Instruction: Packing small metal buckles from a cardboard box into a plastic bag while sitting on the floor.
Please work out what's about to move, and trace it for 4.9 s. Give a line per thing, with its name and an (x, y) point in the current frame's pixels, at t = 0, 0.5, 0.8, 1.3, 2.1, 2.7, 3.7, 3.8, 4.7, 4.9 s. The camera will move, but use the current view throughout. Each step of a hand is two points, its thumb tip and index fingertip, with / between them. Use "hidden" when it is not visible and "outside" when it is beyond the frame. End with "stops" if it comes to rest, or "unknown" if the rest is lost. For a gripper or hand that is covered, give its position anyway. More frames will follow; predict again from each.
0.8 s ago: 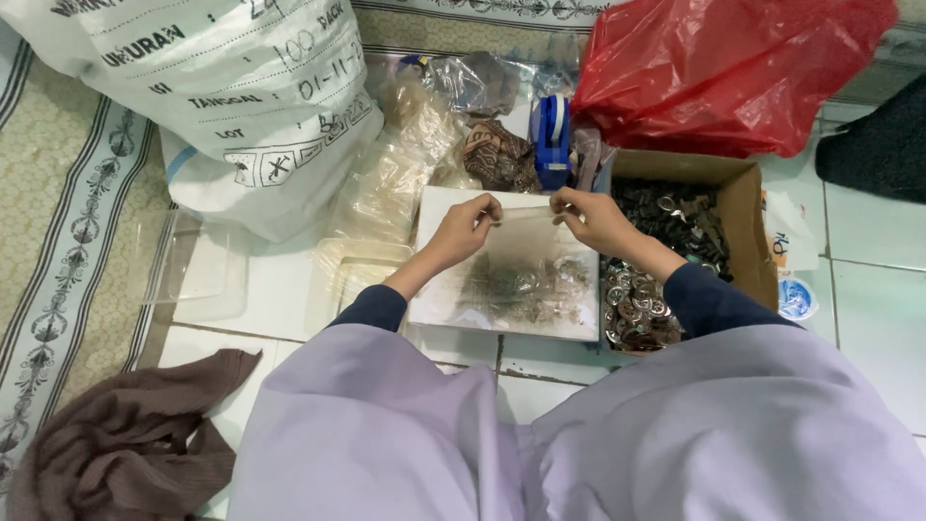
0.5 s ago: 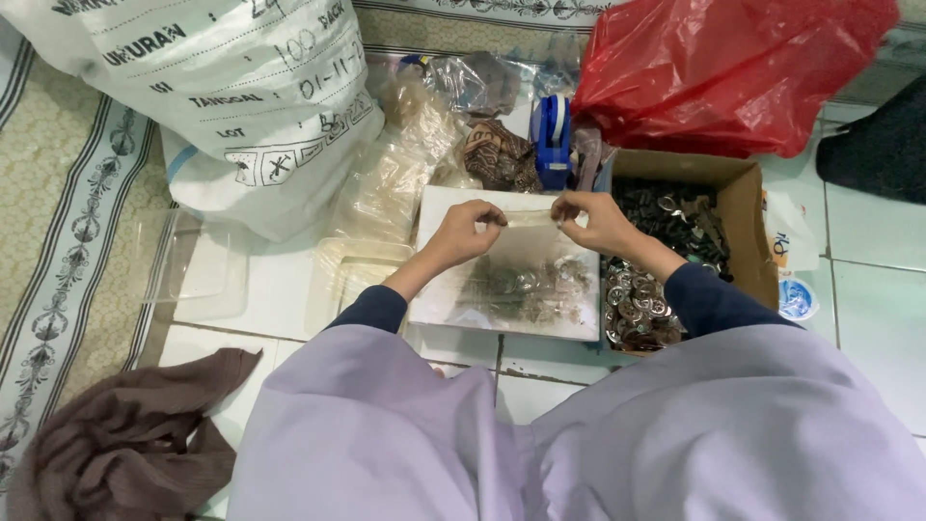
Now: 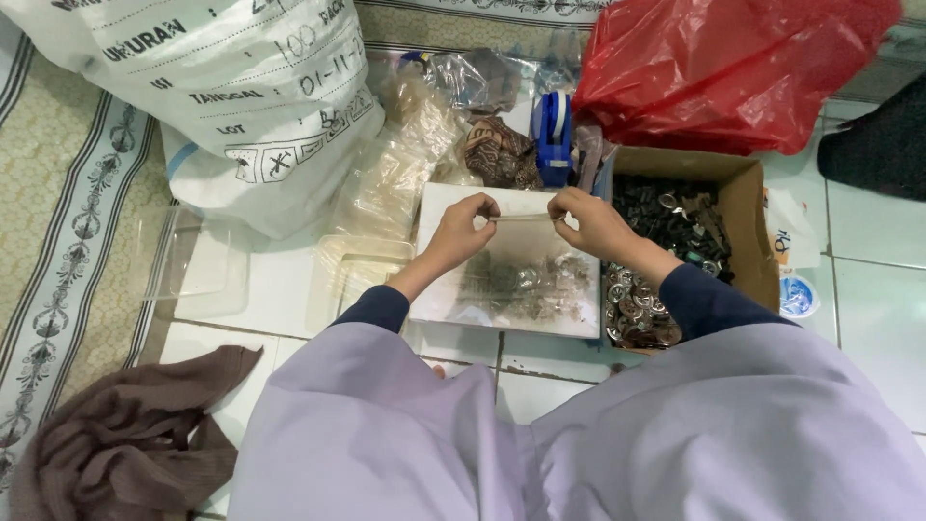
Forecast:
left hand: (492, 223)/(497, 212) (498, 241)/(501, 230) (491, 231)/(499, 219) (488, 233)/(495, 229) (491, 244)/(497, 239) (499, 249)/(500, 237) (493, 252)/(499, 247) (492, 254)/(499, 250) (507, 262)/(500, 254) (517, 250)/(510, 255)
right hand: (558, 222)/(550, 214) (557, 232)/(546, 225) (558, 227)/(550, 209) (556, 228)/(550, 229) (549, 245)/(543, 240) (546, 247)/(544, 237) (537, 254)/(535, 246) (532, 261)/(534, 248) (530, 268)/(532, 260) (530, 257)/(535, 250)

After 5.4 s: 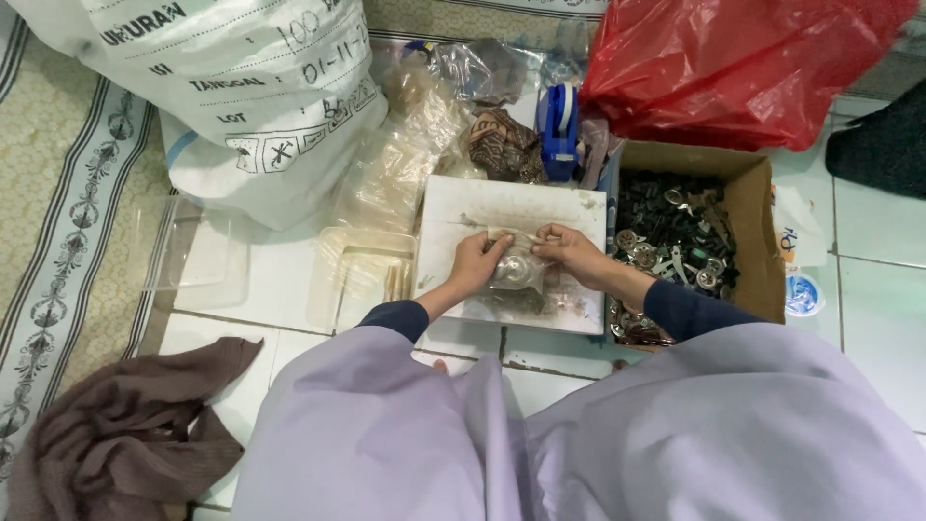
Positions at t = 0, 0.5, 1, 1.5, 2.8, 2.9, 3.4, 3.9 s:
left hand: (508, 235)/(500, 254) (504, 239)/(496, 258) (502, 239)/(496, 257) (522, 246)/(516, 244) (500, 226)/(501, 229) (502, 229)/(503, 232) (490, 230)/(506, 247) (512, 244)/(513, 238)
right hand: (527, 251)/(535, 244) (524, 255)/(528, 247) (526, 253)/(529, 245) (530, 243)/(528, 235) (526, 248)/(525, 229) (531, 246)/(525, 227) (543, 252)/(520, 245) (541, 240)/(538, 234)

